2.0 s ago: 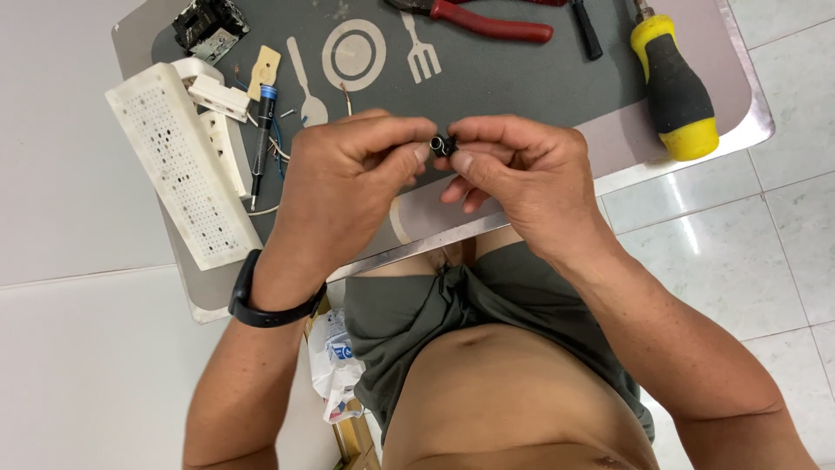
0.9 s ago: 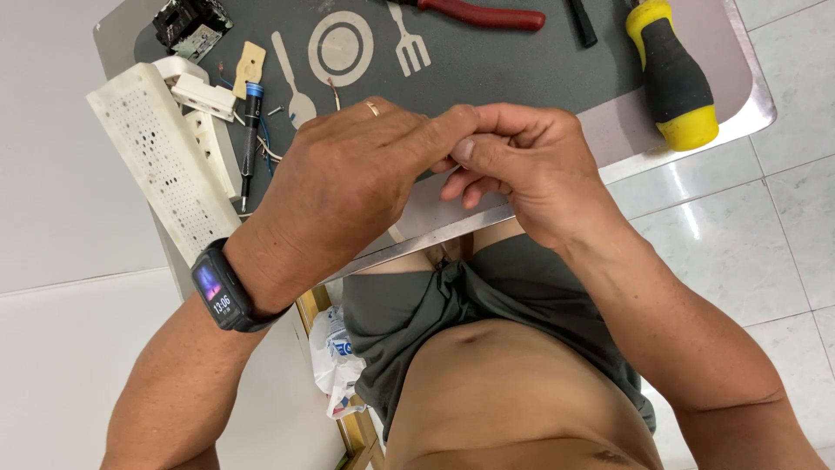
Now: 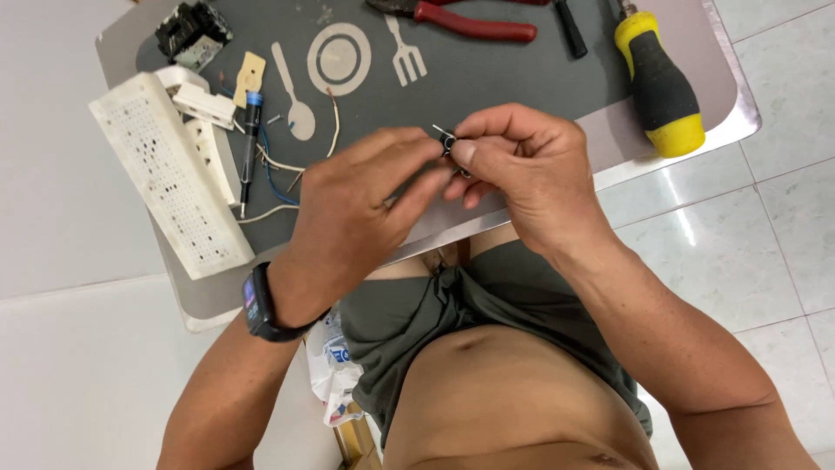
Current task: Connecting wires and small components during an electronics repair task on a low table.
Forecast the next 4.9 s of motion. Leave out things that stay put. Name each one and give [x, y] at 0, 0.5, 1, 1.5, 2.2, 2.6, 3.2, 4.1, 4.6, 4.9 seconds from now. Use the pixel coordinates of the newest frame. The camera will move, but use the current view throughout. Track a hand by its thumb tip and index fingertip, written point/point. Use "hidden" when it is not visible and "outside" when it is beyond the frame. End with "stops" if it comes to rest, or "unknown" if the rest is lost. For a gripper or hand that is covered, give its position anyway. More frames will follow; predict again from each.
small black plastic lever with wire spring: [447, 145] [442, 157] [445, 165] [444, 182] [445, 184] [463, 164] [459, 151] [460, 153] [479, 145] [491, 110]
left hand: [437, 175]/[438, 145] [418, 164]/[419, 161] [418, 184]/[428, 163] [431, 171]/[444, 163] [436, 181]/[455, 159] [445, 178]/[469, 132] [443, 174]/[447, 149] [453, 187]/[454, 156] [386, 205]/[378, 185] [354, 197]/[335, 159]
right hand: [466, 153]/[460, 137] [458, 169]/[454, 150] [458, 175]/[459, 160] [457, 190]/[473, 172] [458, 198]/[443, 160] [471, 179]/[471, 140] [468, 172]/[473, 124] [471, 163]/[467, 153] [486, 155]/[481, 141] [501, 117]/[498, 108]

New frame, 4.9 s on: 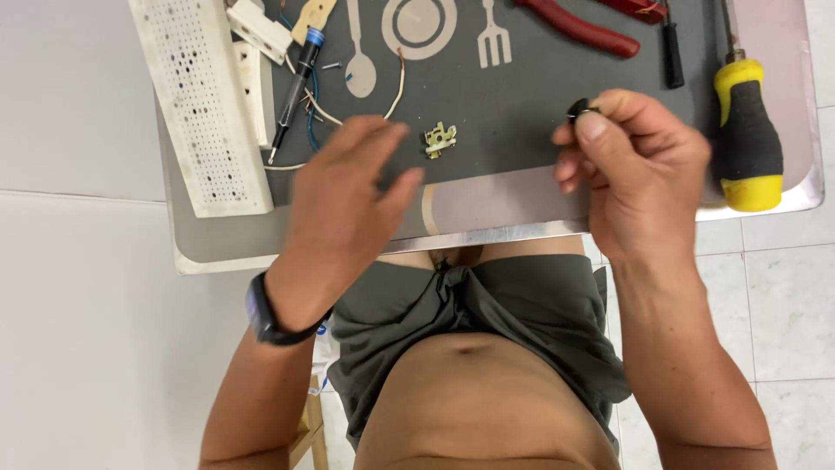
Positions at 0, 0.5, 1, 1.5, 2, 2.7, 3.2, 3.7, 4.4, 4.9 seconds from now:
small black plastic lever with wire spring: [579, 111] [555, 117] [548, 122] [550, 114] [550, 118] [548, 118] [544, 128] [533, 123] [546, 107] [527, 133]
small brass bracket with white plastic piece: [438, 138] [468, 129] [480, 116] [491, 104] [491, 101] [480, 120] [470, 114] [487, 124] [478, 142] [496, 162]
left hand: [403, 169]/[394, 123] [452, 159]/[457, 137] [475, 143]/[477, 82] [470, 111]/[476, 95] [462, 112]/[473, 81] [455, 116]/[471, 88] [444, 110]/[468, 84] [466, 148]/[483, 104] [470, 167]/[475, 111] [486, 188]/[490, 121]
right hand: [587, 122]/[587, 111] [562, 132]/[562, 116] [553, 136]/[550, 122] [557, 129]/[548, 117] [554, 137]/[554, 119] [547, 139]/[560, 114] [546, 146]/[559, 122] [536, 142]/[544, 124] [554, 130]/[551, 108] [538, 150]/[536, 126]

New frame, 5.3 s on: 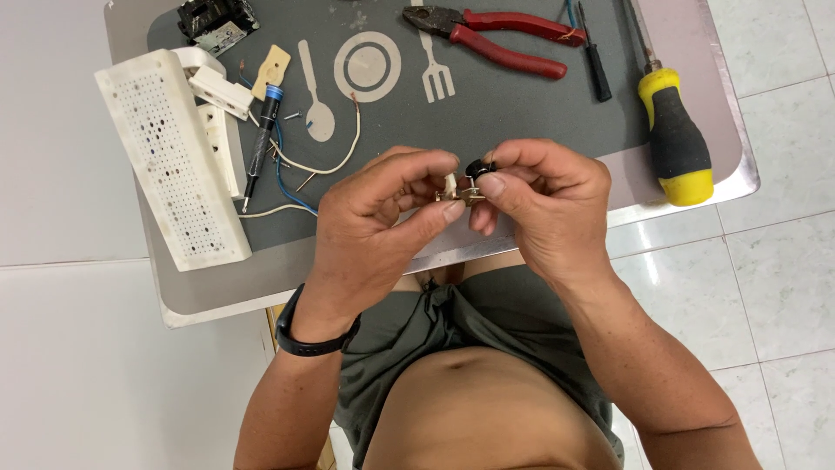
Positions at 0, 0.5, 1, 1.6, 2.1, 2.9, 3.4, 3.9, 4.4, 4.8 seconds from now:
small black plastic lever with wire spring: [479, 168] [475, 173] [470, 177] [466, 194] [464, 203] [487, 189] [480, 169] [450, 163] [444, 169] [439, 159]
small brass bracket with white plastic piece: [457, 191] [456, 191] [453, 189] [450, 198] [442, 205] [453, 195] [450, 184] [445, 182] stops
left hand: [453, 213]/[452, 165] [453, 216]/[457, 171] [449, 213]/[449, 148] [450, 220]/[455, 159] [446, 226]/[455, 175] [457, 216]/[467, 168] [461, 215]/[444, 136] [447, 203]/[437, 130] [443, 205]/[441, 136] [435, 194]/[424, 120]
right hand: [489, 184]/[491, 162] [485, 193]/[488, 168] [480, 200]/[482, 169] [480, 220]/[478, 183] [483, 223]/[473, 191] [491, 205]/[478, 194] [484, 196]/[476, 148] [466, 191]/[432, 157] [463, 201]/[439, 160] [454, 211]/[454, 170]

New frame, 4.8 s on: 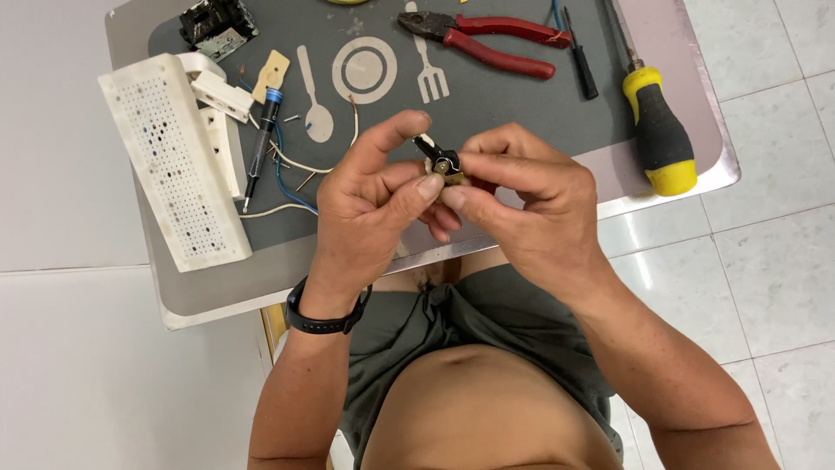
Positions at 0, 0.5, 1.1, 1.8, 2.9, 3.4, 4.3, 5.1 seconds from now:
small black plastic lever with wire spring: [440, 155] [439, 149] [443, 149] [447, 152] [468, 136] [473, 136] [482, 110] [492, 118]
small brass bracket with white plastic piece: [444, 174] [445, 171] [441, 164] [444, 170] [465, 152] [474, 152] hidden hidden
left hand: [436, 188]/[425, 120] [435, 182]/[418, 117] [442, 188]/[425, 121] [432, 166]/[432, 136] [453, 138]/[464, 121] [460, 135]/[468, 88] [473, 121]/[477, 111] [467, 111]/[477, 114]
right hand: [455, 205]/[453, 164] [461, 189]/[458, 155] [460, 178]/[465, 170] [453, 188]/[449, 166] [479, 151]/[481, 124] [484, 140]/[480, 117] [491, 136]/[497, 116] [509, 117]/[505, 93]

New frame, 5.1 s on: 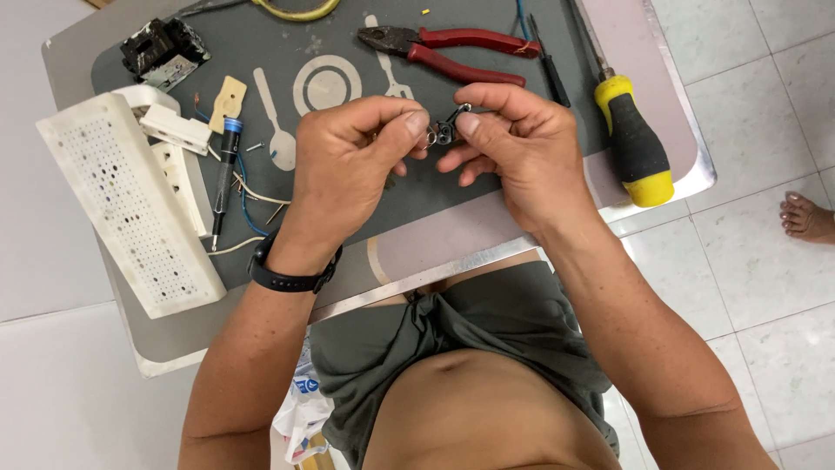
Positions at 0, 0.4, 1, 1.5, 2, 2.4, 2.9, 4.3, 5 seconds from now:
small black plastic lever with wire spring: [449, 127] [449, 125] [452, 128] [461, 126] [456, 133] [439, 146] [451, 163] [460, 160] [453, 155]
left hand: [418, 126]/[431, 126] [430, 125]/[439, 126] [430, 126]/[438, 119] [445, 155]/[440, 118] [430, 147]/[438, 130] [409, 155]/[425, 142] [415, 168]/[436, 160] [452, 180]/[446, 152] [444, 166]/[446, 145]
right hand: [466, 125]/[460, 99] [463, 128]/[459, 101] [464, 132]/[464, 105] [467, 133]/[475, 110] [464, 141]/[474, 120] [457, 144]/[443, 131] [466, 145]/[448, 93] [481, 144]/[465, 114] [464, 149]/[475, 107]

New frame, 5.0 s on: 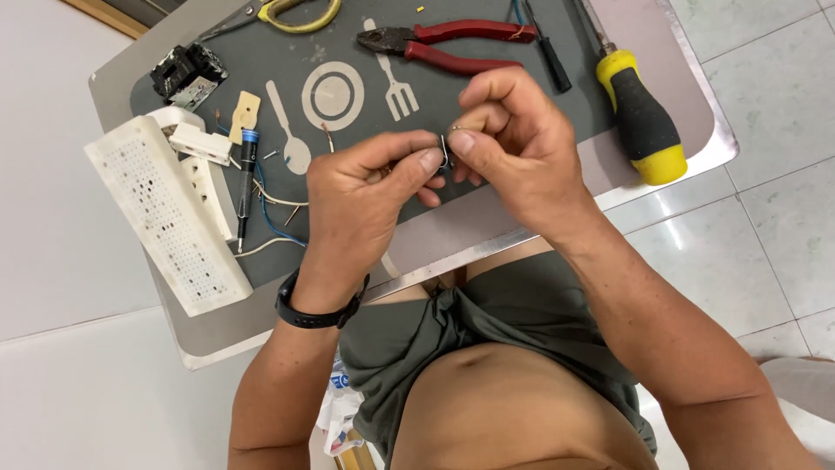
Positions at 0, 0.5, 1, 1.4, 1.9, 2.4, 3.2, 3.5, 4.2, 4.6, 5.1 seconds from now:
small black plastic lever with wire spring: [446, 150] [436, 140] [439, 150] [439, 156] [443, 159] [447, 170] [452, 164] [451, 168] stops
left hand: [436, 162]/[438, 142] [424, 166]/[424, 148] [433, 194]/[422, 125] [434, 189]/[426, 158] [437, 194]/[428, 161] [425, 193]/[428, 164] [433, 183]/[438, 163] [432, 185]/[433, 166] [430, 192]/[432, 168] [435, 204]/[433, 174] [437, 198]/[438, 175]
right hand: [458, 143]/[465, 101] [447, 158]/[459, 110] [451, 163]/[462, 106] [456, 170]/[441, 108] [453, 171]/[442, 142] [455, 179]/[447, 146] [461, 181]/[453, 139] [463, 185]/[451, 139] [457, 183]/[450, 146] stops

